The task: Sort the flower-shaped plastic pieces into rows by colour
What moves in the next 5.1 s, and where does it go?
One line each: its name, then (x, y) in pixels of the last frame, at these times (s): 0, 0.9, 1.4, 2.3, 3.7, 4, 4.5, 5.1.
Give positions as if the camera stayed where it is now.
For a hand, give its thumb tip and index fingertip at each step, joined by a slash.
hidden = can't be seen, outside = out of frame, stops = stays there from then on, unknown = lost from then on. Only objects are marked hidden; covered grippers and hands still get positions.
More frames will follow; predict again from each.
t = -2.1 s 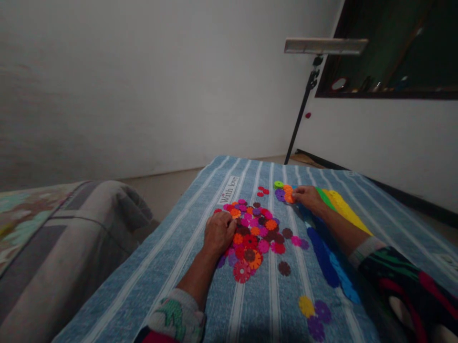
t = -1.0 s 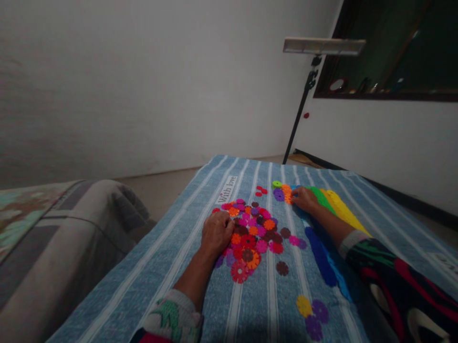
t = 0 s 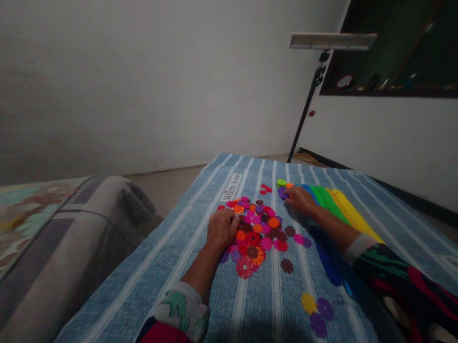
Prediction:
orange flower-shaped piece: (239, 209) hidden hidden (238, 207) (293, 197) (296, 201) stops
orange flower-shaped piece: (258, 256) (258, 256) (258, 256) (258, 256) (258, 256) (258, 256) (257, 259) (278, 235)
left hand: (237, 218)/(234, 225) (236, 220)/(235, 225) (232, 216)/(234, 219) (230, 215)/(233, 217) (226, 210)/(229, 209) stops
right hand: (286, 200)/(283, 196) (238, 215)/(235, 213) (241, 213)/(241, 212) (243, 212)/(243, 213) (295, 197)/(294, 201) (251, 240)/(248, 235) (254, 253)/(256, 249) (281, 232)/(277, 236)

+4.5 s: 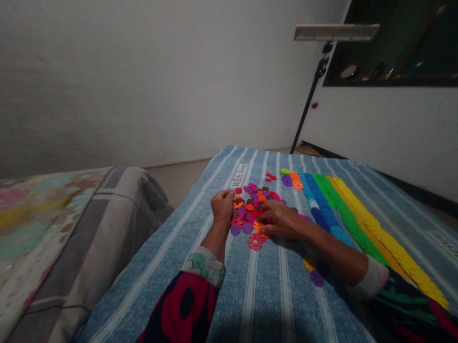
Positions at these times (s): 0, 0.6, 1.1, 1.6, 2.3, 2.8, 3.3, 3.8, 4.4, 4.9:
orange flower-shaped piece: (263, 232) (281, 213) (297, 184) (296, 185) (296, 184) (296, 184) (296, 184) hidden hidden hidden
orange flower-shaped piece: hidden (257, 225) (257, 225) (257, 225) (257, 225) (255, 225) (258, 222) (299, 185) stops
right hand: (260, 228)/(262, 225) (283, 211)/(280, 214) (300, 183)/(298, 185) (297, 182)/(298, 181) (270, 213)/(269, 215) (256, 227)/(259, 227) (261, 220)/(262, 223) (300, 183)/(301, 186) (285, 195)/(282, 197) (277, 218)/(276, 223)

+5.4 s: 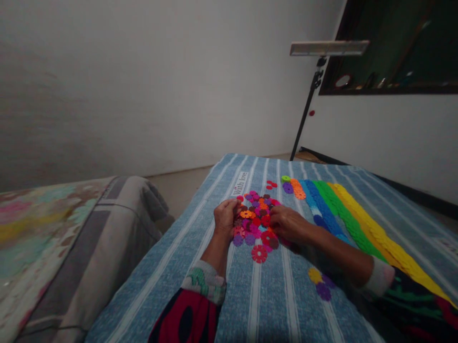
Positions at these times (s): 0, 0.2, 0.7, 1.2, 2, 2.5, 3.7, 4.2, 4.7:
orange flower-shaped piece: (250, 214) (250, 214) (250, 214) (253, 211) (299, 193) stops
left hand: (238, 201)/(239, 202) (237, 201)/(237, 201) (238, 202)/(238, 202) (237, 200)/(237, 202) (239, 202)/(239, 202) (239, 202)/(240, 204) (245, 202)/(244, 202) (245, 203)/(244, 204) (256, 223)/(257, 218)

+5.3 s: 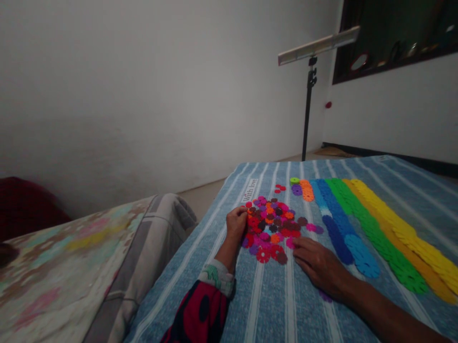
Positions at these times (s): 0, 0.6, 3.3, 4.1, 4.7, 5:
left hand: (247, 214)/(250, 211) (250, 215)/(251, 215) (256, 217)/(247, 219) stops
right hand: (299, 256)/(293, 261) (301, 251)/(294, 254) (310, 294)/(318, 303) (312, 295)/(320, 304) (314, 296)/(319, 305) (316, 296)/(318, 306)

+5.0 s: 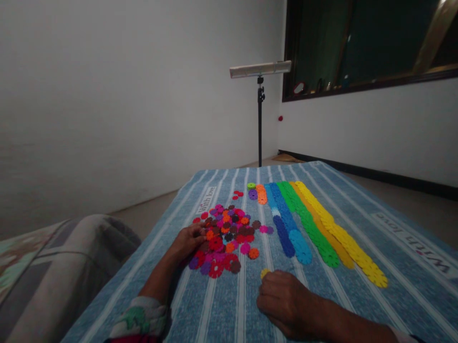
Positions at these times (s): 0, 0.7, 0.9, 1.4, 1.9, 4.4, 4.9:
yellow flower-shaped piece: (265, 273) (265, 273) (265, 273) (265, 273) (267, 276) (346, 254) (345, 252)
right hand: (267, 307)/(269, 317) (277, 265)/(272, 269) (277, 265)/(272, 268) (276, 271)/(271, 277) (268, 274)/(271, 276) (349, 261)/(342, 256) (348, 257)/(342, 256)

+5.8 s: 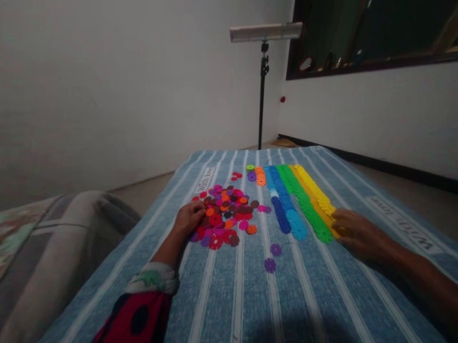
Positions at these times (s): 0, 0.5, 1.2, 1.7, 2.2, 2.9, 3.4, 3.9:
left hand: (203, 212)/(204, 214) (204, 215)/(206, 217) (210, 214)/(212, 214) (209, 219)/(208, 221) (220, 229)/(209, 228) (200, 210)/(198, 211) (192, 209)/(195, 209) (188, 212)/(190, 207)
right hand: (336, 235)/(331, 231) (297, 244)/(292, 242) (242, 266)/(243, 275) stops

